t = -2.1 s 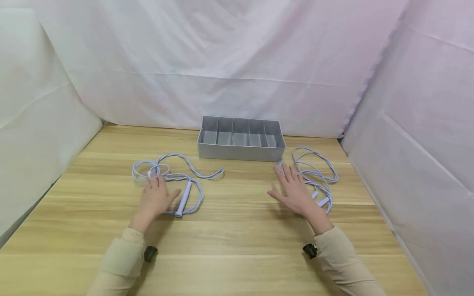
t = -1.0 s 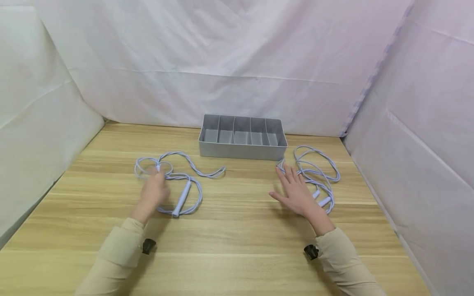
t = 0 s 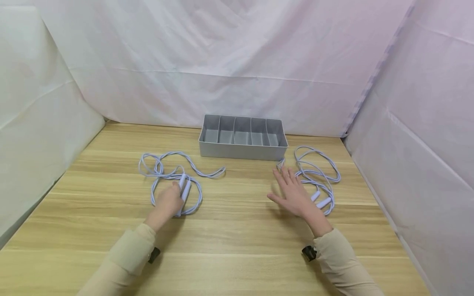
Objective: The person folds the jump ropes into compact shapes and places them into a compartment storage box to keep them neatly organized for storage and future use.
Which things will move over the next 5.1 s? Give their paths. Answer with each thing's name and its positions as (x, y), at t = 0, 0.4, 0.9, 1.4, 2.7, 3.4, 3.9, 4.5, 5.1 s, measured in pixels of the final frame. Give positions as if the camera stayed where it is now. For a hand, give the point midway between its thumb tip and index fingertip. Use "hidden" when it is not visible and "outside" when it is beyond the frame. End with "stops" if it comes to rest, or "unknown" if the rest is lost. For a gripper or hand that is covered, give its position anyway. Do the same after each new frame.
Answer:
lavender jump rope: (181, 181) (181, 181) (182, 181) (184, 180) (189, 179) (194, 180) (192, 186) (191, 179) (183, 158)
left hand: (176, 193) (179, 193) (177, 195) (180, 201) (188, 186) (200, 185) (197, 197) (194, 193) (187, 160)

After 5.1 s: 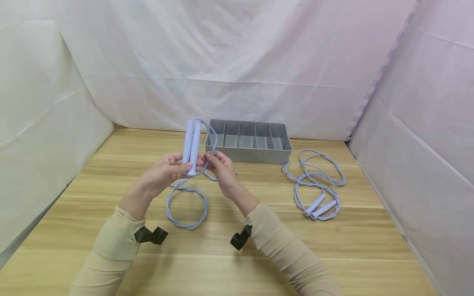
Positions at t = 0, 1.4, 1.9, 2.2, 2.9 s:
lavender jump rope: (192, 160) (192, 172) (196, 177) (198, 177) (207, 176)
left hand: (196, 162) (188, 174) (183, 178) (183, 173) (193, 171)
right hand: (207, 155) (201, 175) (202, 171) (201, 167) (208, 161)

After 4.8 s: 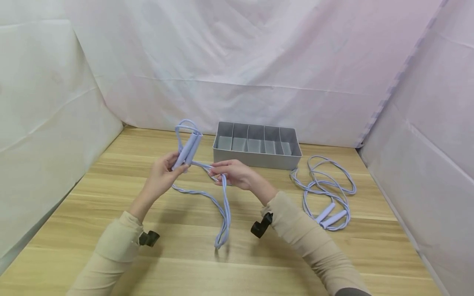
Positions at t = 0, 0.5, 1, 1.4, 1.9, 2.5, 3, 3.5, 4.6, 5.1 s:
lavender jump rope: (193, 163) (190, 162) (189, 163) (200, 166) (213, 181) (225, 202) (228, 195) (222, 174) (206, 155) (190, 148)
left hand: (186, 160) (180, 159) (178, 162) (188, 173) (198, 190) (210, 210) (219, 200) (210, 176) (198, 158) (183, 150)
right hand: (210, 169) (223, 174) (225, 168) (224, 170) (222, 176) (223, 178) (226, 170) (224, 166) (218, 178) (222, 185)

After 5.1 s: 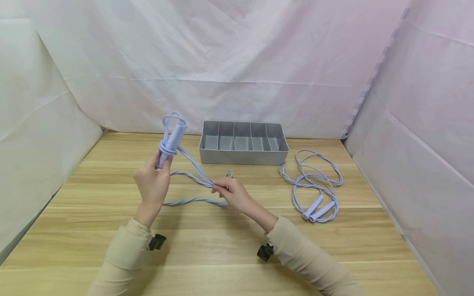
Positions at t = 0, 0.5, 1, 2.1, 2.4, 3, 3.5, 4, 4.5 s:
lavender jump rope: (173, 150) (181, 156) (199, 174) (209, 193) (211, 196) (213, 192) (214, 185) (209, 178) (202, 168)
left hand: (166, 152) (173, 157) (183, 174) (195, 191) (199, 195) (203, 191) (203, 186) (199, 180) (195, 173)
right hand: (210, 186) (210, 194) (211, 186) (214, 167) (215, 166) (216, 167) (216, 169) (214, 171) (209, 174)

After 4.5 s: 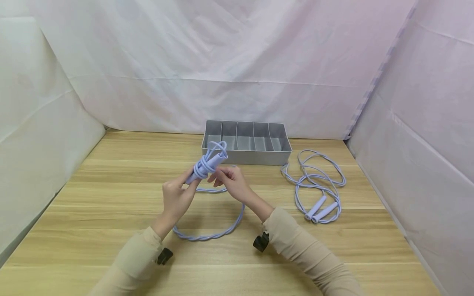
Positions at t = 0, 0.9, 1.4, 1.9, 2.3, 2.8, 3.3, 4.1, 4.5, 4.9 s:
lavender jump rope: (205, 169) (193, 155) (187, 151) (204, 172) (217, 192) (219, 196) (218, 194) (217, 173) stops
left hand: (198, 173) (187, 159) (181, 155) (191, 175) (200, 190) (203, 192) (206, 193) (207, 178) stops
right hand: (212, 174) (212, 181) (210, 187) (214, 189) (218, 182) (219, 176) (219, 173) (223, 176) (221, 179) (216, 180)

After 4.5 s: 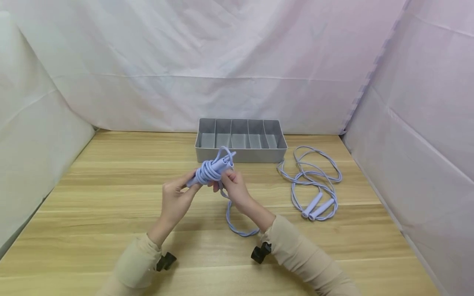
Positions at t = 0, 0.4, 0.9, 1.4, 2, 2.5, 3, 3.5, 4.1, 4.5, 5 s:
lavender jump rope: (210, 172) (208, 173) (199, 171) (161, 169) (181, 162) (204, 172) (213, 182) (222, 200) (224, 206) (222, 194) (216, 179)
left hand: (201, 176) (199, 179) (190, 176) (160, 173) (168, 168) (189, 173) (194, 185) (208, 197) (213, 205) (210, 194) (205, 183)
right hand: (215, 179) (210, 181) (206, 191) (205, 213) (205, 224) (216, 205) (225, 177) (228, 169) (226, 169) (222, 166) (222, 166)

